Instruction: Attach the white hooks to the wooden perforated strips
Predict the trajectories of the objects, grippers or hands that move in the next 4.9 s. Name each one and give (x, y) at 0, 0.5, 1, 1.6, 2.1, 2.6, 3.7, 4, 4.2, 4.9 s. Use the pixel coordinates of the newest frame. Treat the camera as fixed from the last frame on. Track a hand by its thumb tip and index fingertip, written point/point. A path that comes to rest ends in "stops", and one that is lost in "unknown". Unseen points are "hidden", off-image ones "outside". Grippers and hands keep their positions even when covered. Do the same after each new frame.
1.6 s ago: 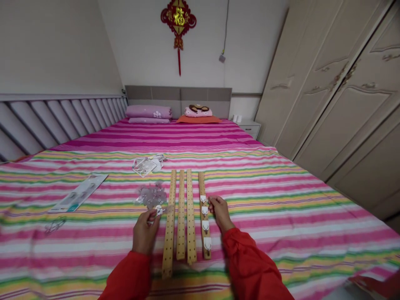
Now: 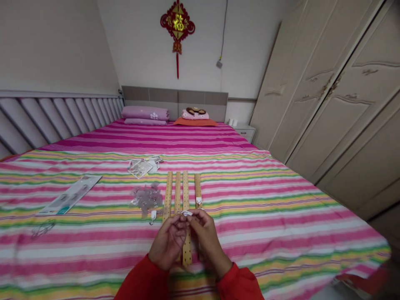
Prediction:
wooden perforated strip with white hooks: (199, 208) (199, 208) (199, 208) (202, 216) (201, 217) (200, 224) stops
white adhesive hook: (186, 214) (196, 211) (201, 212) (191, 212) (191, 214) (196, 206) (199, 197) stops
left hand: (181, 217)/(180, 215) (196, 211)/(194, 209) (200, 211)/(197, 212) (190, 211)/(187, 211) (190, 212)/(187, 213) (195, 205)/(192, 206) (196, 198)/(196, 198) stops
right hand: (187, 216)/(188, 213) (197, 208)/(196, 206) (206, 211)/(204, 208) (206, 253)/(203, 261) (204, 257)/(205, 267) (214, 253)/(216, 260) (200, 195)/(202, 197) stops

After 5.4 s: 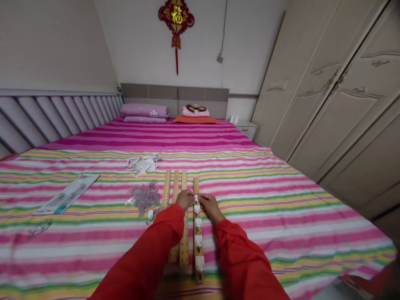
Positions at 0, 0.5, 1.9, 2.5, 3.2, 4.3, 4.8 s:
white adhesive hook: (150, 215) (150, 213) (160, 209) (188, 209) (191, 210) (195, 207) (196, 189)
left hand: (197, 198)/(198, 194) (151, 210)/(150, 209) (161, 215)/(159, 211) (186, 214)/(182, 211) (190, 211)/(188, 212) (192, 207)/(194, 204) (197, 187)/(195, 186)
right hand: (196, 196)/(196, 194) (200, 195)/(201, 193) (200, 199)/(200, 201) (188, 213)/(188, 205) (194, 207)/(193, 213) (198, 204)/(196, 206) (198, 185)/(199, 187)

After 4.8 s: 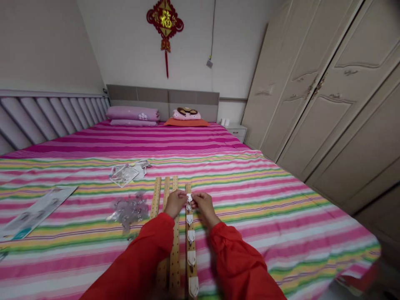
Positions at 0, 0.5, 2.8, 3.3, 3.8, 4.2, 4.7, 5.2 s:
wooden perforated strip with white hooks: (191, 238) (191, 238) (195, 250) (196, 244) (195, 244) (192, 246) stops
white adhesive hook: (189, 208) (189, 208) (191, 223) stops
white adhesive hook: (189, 198) (189, 196) (191, 210) stops
clear adhesive hook: hidden hidden (133, 238) (127, 242) (131, 238) (172, 243) (187, 232) (190, 211)
left hand: (189, 196)/(188, 195) (186, 196)/(188, 194) (193, 221)/(193, 215) (132, 238)/(128, 234) (132, 239)/(131, 234) (162, 239)/(168, 236) (182, 233)/(182, 234) (189, 211)/(187, 211)
right hand: (191, 194)/(192, 196) (190, 194)/(189, 195) (195, 212)/(195, 225) (199, 218)/(197, 220) (197, 222)/(197, 224) (179, 237)/(179, 240) (190, 227)/(188, 224) (193, 207)/(195, 204)

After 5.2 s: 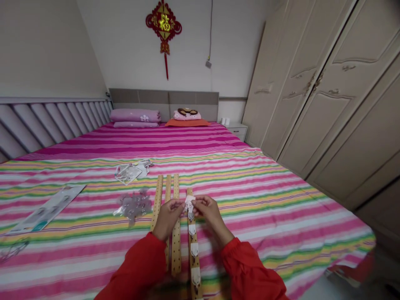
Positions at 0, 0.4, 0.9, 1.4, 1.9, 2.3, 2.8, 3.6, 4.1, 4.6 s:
wooden perforated strip with white hooks: (193, 239) (193, 239) (193, 239) (193, 239) (193, 239) (193, 239) (193, 239) (194, 244) (202, 238) (210, 230)
white adhesive hook: (191, 215) (191, 215) (191, 215) (191, 215) (191, 215) (191, 215) (191, 215) (191, 217) (197, 212) (203, 206)
white adhesive hook: (190, 203) (190, 203) (190, 203) (190, 203) (190, 203) (190, 203) (190, 203) (189, 206) (195, 201) (201, 196)
clear adhesive hook: (189, 203) (189, 190) (189, 193) (189, 194) (189, 195) (189, 196) (189, 194) (189, 196) (193, 192) (198, 187)
left hand: (188, 203)/(186, 204) (188, 192)/(187, 191) (186, 195)/(186, 194) (186, 197)/(187, 196) (187, 196)/(192, 196) (188, 196)/(190, 199) (190, 196)/(189, 198) (144, 228)/(143, 224) stops
right hand: (192, 199)/(194, 198) (192, 187)/(191, 187) (191, 191)/(188, 190) (192, 194)/(189, 191) (192, 195)/(187, 191) (191, 194)/(186, 192) (196, 197)/(198, 189) outside/(205, 293) unknown

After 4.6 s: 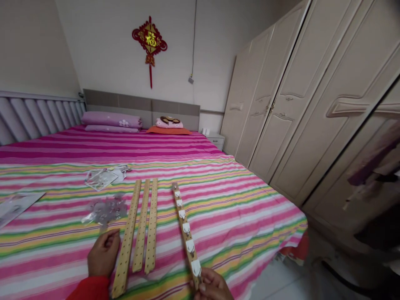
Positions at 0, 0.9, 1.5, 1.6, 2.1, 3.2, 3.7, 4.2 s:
wooden perforated strip with white hooks: (186, 228) (224, 205) stops
white adhesive hook: (179, 203) (221, 196) (218, 190) stops
white adhesive hook: (177, 195) (218, 188) (216, 184) stops
clear adhesive hook: (176, 187) (213, 178) stops
clear adhesive hook: hidden hidden hidden hidden (103, 227) (96, 229) (104, 235) (134, 240)
left hand: (119, 235)/(117, 231) (118, 235)/(118, 233) (119, 235)/(119, 234) (119, 235)/(120, 234) (118, 236)/(120, 235) (94, 235)/(94, 237) (100, 244)/(98, 242) (126, 255)/(128, 250)
right hand: (202, 282)/(197, 269) (236, 237)/(236, 233) (159, 260)/(164, 257) (148, 260)/(156, 254) (149, 257)/(157, 254) (165, 264)/(167, 260) (171, 259)/(175, 254) (151, 254)/(148, 256)

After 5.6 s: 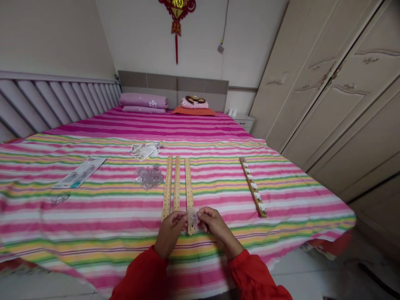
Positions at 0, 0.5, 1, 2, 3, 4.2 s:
left hand: (189, 216)/(188, 215) (190, 216)/(187, 213) (186, 217)/(187, 211) (183, 213)/(189, 211) (183, 221)/(192, 210) (157, 188)/(155, 188)
right hand: (197, 211)/(199, 219) (194, 210)/(196, 211) (195, 212)/(197, 215) (197, 213)/(198, 224) (192, 222)/(195, 230) (201, 216)/(201, 227)

